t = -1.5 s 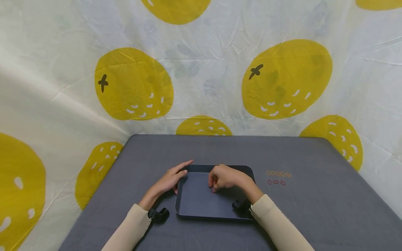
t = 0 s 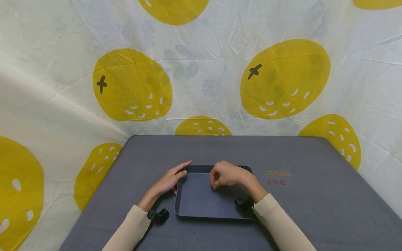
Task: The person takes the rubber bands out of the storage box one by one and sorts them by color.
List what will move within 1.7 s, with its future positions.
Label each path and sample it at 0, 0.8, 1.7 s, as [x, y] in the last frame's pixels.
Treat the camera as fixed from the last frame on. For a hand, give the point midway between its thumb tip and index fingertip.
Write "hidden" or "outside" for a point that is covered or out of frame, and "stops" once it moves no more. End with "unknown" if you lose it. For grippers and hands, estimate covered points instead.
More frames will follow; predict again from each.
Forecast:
red rubber band: [214, 188] [227, 175] [273, 172]
right hand: [218, 189] [232, 176] [280, 174]

